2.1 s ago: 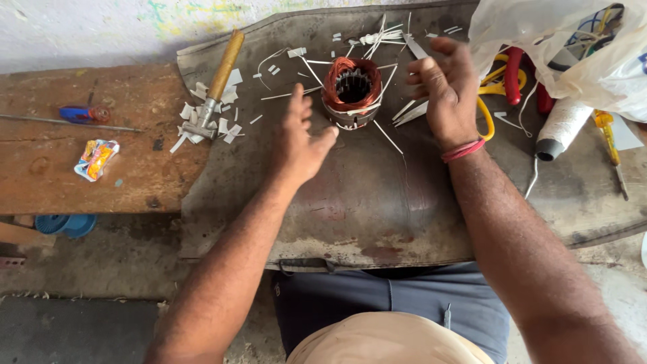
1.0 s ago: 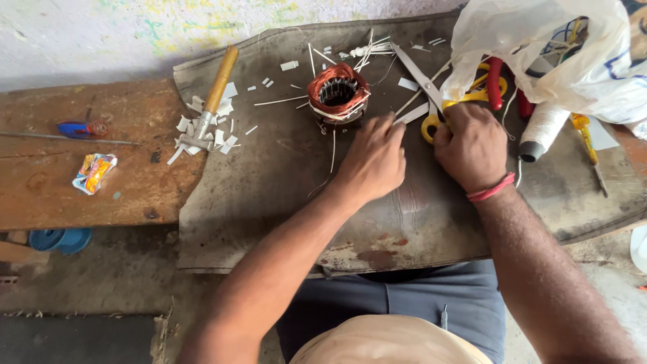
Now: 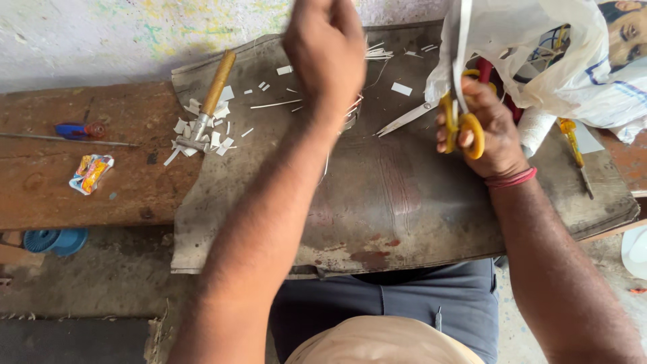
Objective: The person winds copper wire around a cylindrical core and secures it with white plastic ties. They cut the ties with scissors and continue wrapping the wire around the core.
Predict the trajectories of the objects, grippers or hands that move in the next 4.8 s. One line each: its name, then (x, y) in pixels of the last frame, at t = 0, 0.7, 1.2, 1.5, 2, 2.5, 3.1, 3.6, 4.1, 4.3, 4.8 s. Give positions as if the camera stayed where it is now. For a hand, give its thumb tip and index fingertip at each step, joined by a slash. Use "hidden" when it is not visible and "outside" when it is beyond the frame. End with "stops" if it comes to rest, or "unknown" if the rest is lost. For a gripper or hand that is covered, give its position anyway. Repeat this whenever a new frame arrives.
yellow-handled scissors: (457, 96) (427, 107) (412, 114) (410, 116) (445, 99) (422, 93) (389, 69) stops
long white sleeve tube: (410, 58) (401, 8) (404, 12) (386, 13) (379, 42) (369, 76) stops
short white sleeve piece: hidden hidden hidden hidden (414, 55) (332, 96) hidden hidden (354, 100) (349, 105) hidden
left hand: outside/(346, 2) (390, 39)/outside (373, 27)/(370, 17) (366, 29)/(365, 21) (410, 83)/(414, 81) (324, 102)/(321, 99) (362, 134)/(360, 119) (359, 117)/(351, 103) (355, 104)/(347, 106) (346, 102)/(340, 104) (297, 88)/(296, 74)
right hand: (468, 136)/(458, 82) (439, 146)/(423, 103) (430, 156)/(409, 114) (433, 154)/(409, 118) (427, 117)/(442, 96) (417, 123)/(431, 115) (395, 129)/(389, 131) (362, 102)/(370, 93) (371, 94)/(379, 91) (381, 85)/(390, 85) (434, 59)/(410, 72)

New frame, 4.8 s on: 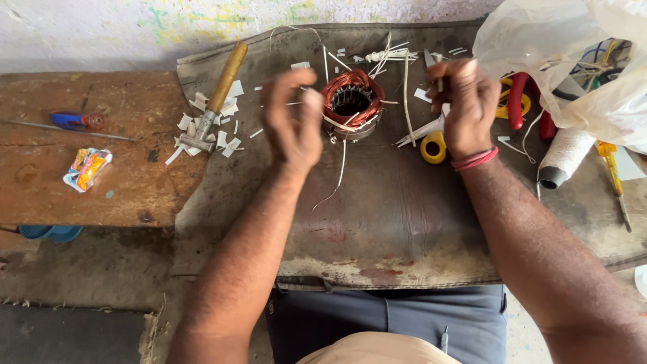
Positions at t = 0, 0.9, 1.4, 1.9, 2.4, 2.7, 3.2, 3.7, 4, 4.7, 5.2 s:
short white sleeve piece: hidden hidden hidden hidden hidden hidden hidden (432, 176) (440, 177) (454, 67) (441, 74)
left hand: (311, 94)/(310, 77) (278, 79)/(292, 75) (186, 94)/(227, 78) (282, 76)/(311, 67) (239, 76)/(272, 82) (225, 77)/(258, 81) (419, 203)/(425, 168) (433, 172)/(433, 164) (437, 172)/(440, 167) (305, 124)/(300, 105) (317, 96)/(325, 78)
right hand: (465, 69)/(437, 81) (390, 105)/(412, 102) (370, 150)/(407, 100) (374, 134)/(398, 110) (399, 144)/(419, 120) (422, 141)/(427, 134) (418, 124)/(418, 127) (411, 128)/(418, 133) (411, 111)/(422, 121) (450, 73)/(447, 87) (428, 101)/(435, 96)

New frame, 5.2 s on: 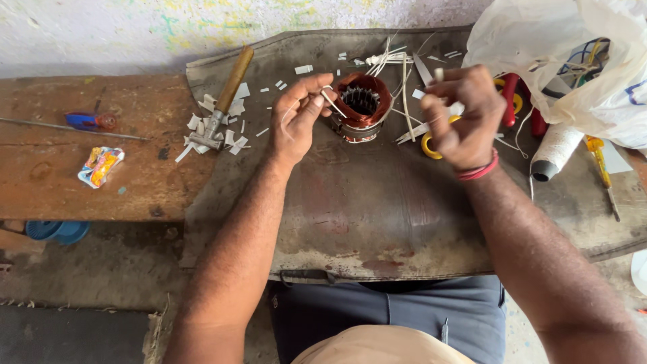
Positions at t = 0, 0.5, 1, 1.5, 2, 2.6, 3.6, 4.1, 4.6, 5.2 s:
short white sleeve piece: (439, 75) (329, 76) (351, 111) (368, 122) (459, 73) (435, 92) (414, 108) (410, 108) (394, 122) (384, 128)
left hand: (321, 98)/(328, 80) (320, 104)/(331, 91) (313, 87)/(317, 88) (315, 93)/(314, 84) (244, 97)/(242, 87) (353, 110)/(350, 100) (372, 126)/(369, 124) (374, 127)/(370, 126) (377, 129)/(373, 110) (367, 125)/(366, 117)
right hand: (426, 100)/(433, 96) (324, 107)/(326, 89) (347, 132)/(350, 123) (351, 170)/(364, 134) (476, 112)/(443, 85) (423, 102)/(444, 80) (409, 112)/(414, 101) (406, 112)/(411, 100) (388, 128)/(397, 123) (380, 137)/(388, 129)

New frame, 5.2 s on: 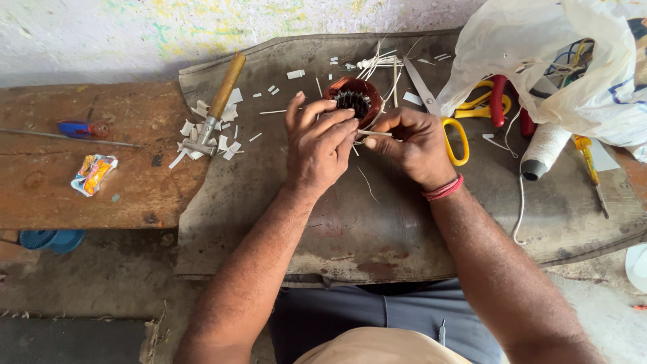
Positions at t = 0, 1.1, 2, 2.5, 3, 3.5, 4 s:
short white sleeve piece: (374, 133) (359, 125) hidden hidden hidden hidden hidden
left hand: (357, 130)/(356, 123) (349, 125)/(348, 120) (345, 146)/(353, 129) (332, 123)/(327, 107) (339, 103)/(339, 95) (335, 100)/(332, 94) (341, 102)/(337, 96)
right hand: (371, 143)/(378, 134) (369, 130)/(376, 129) (373, 165)/(372, 164) (374, 162)/(373, 162) (464, 92)/(433, 100) (391, 85)/(394, 85) (363, 154)/(369, 152)

